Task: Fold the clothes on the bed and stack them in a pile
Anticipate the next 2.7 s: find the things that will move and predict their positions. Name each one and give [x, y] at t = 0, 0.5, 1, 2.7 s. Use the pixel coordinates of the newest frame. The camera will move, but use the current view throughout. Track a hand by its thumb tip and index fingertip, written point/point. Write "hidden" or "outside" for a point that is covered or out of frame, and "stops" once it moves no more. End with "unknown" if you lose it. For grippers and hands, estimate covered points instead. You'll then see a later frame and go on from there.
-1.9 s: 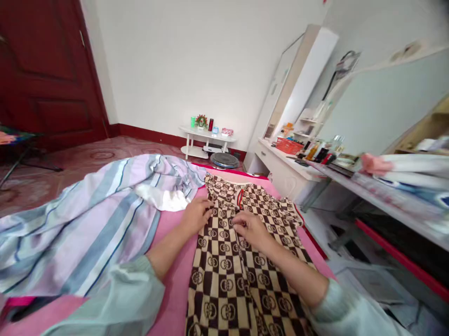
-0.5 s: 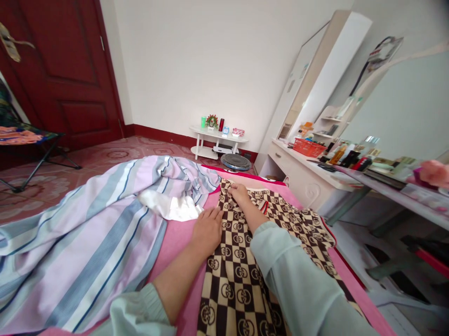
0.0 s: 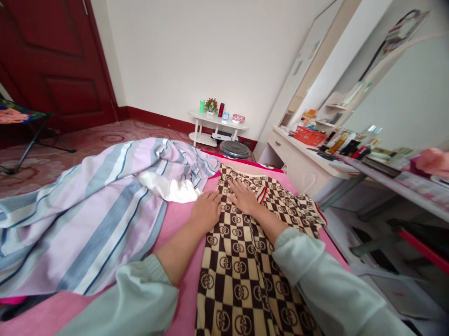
red and brown checkered shirt: [256, 247] [269, 267] [284, 282] [276, 265]
left hand: [220, 203]/[222, 194] [226, 215]/[225, 200] [247, 329]/[255, 313] [261, 255]/[257, 227]
right hand: [227, 191]/[228, 179] [242, 256]/[237, 230] outside unknown

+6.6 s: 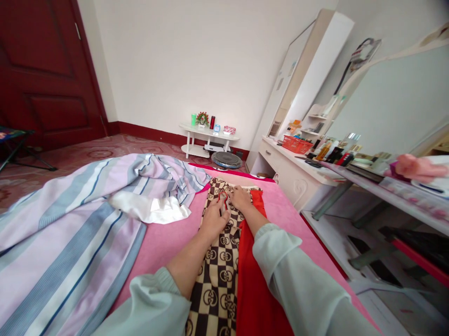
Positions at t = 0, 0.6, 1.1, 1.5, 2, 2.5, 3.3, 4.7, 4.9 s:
red and brown checkered shirt: [236, 252] [236, 252] [234, 256] [234, 256] [234, 258] [233, 277] [241, 308] outside [265, 309]
left hand: [227, 211]/[228, 198] [220, 209]/[219, 199] [219, 207]/[220, 197] [224, 212]/[226, 202] [224, 210]/[226, 210] [223, 228]/[225, 219] [223, 280]/[240, 283] unknown
right hand: [228, 191]/[232, 191] [244, 197]/[245, 192] [234, 213]/[233, 201] [239, 206]/[236, 204] [231, 214]/[228, 203] [236, 238]/[233, 218] outside unknown

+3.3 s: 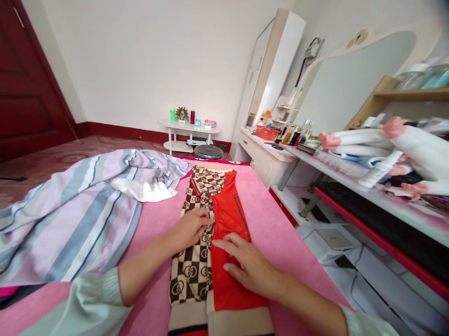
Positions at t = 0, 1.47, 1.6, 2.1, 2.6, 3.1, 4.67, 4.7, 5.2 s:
red and brown checkered shirt: [214, 235] [212, 239] [218, 217] [215, 207] [216, 206] [216, 206] [214, 199] [213, 199] [216, 201]
left hand: [203, 226]/[215, 227] [176, 290]/[179, 300] [193, 203]/[193, 210] [198, 190]/[200, 183] [216, 194]/[216, 186] [216, 195]/[216, 187] [203, 215]/[212, 210] stops
right hand: [229, 267]/[214, 246] [257, 274]/[253, 284] [247, 200]/[243, 203] [234, 194]/[232, 187] [219, 192]/[218, 183] [218, 190]/[219, 183] [207, 193]/[210, 195] [207, 193]/[210, 195] [193, 187]/[201, 186]

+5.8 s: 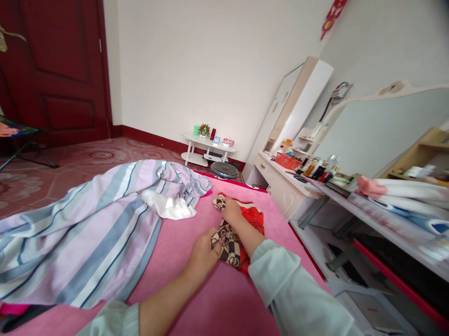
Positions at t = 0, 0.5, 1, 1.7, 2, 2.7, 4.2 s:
red and brown checkered shirt: [237, 231] [213, 194] [248, 240] [246, 237] [245, 235] [246, 240] [248, 237]
left hand: [220, 242]/[221, 243] [215, 205]/[219, 200] [260, 292]/[259, 286] [227, 257]/[230, 251] [226, 253]/[226, 259] [217, 217]/[219, 204] [229, 253]/[230, 252]
right hand: [225, 210]/[224, 202] [222, 179]/[219, 174] [285, 234]/[285, 226] [229, 212]/[224, 208] unknown

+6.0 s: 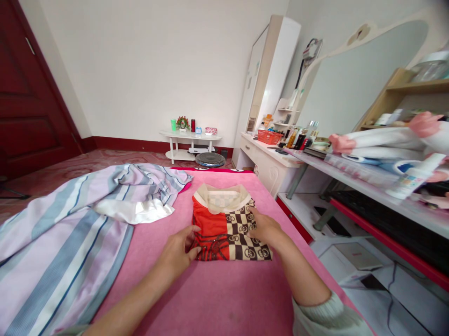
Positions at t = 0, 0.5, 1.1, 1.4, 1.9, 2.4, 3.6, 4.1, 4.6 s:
red and brown checkered shirt: [227, 224] [222, 214] [221, 217] [229, 198] [241, 162] [245, 187] [246, 158] [242, 187] [242, 184]
left hand: [199, 247]/[201, 232] [221, 267]/[232, 272] [188, 225]/[193, 225] [190, 228]/[195, 228] stops
right hand: [251, 233]/[248, 212] [209, 229]/[219, 224] [220, 229]/[218, 226] [237, 194]/[234, 196] [250, 158]/[249, 156] [249, 185]/[249, 187] [254, 146]/[254, 150] [249, 185]/[248, 188] [245, 190]/[249, 193]

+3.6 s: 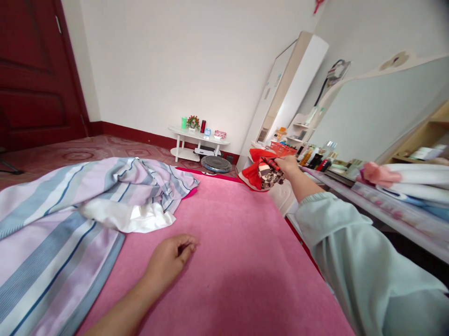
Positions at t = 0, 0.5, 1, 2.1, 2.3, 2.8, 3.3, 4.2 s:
red and brown checkered shirt: [262, 171] [253, 202] [255, 200] [258, 203] [256, 200] [254, 202] [253, 201] hidden
right hand: [274, 160]/[272, 164] [262, 202]/[260, 205] [258, 208]/[261, 211] [236, 193]/[237, 192] [239, 185]/[239, 181] [242, 202]/[238, 201] [276, 226]/[268, 220] unknown

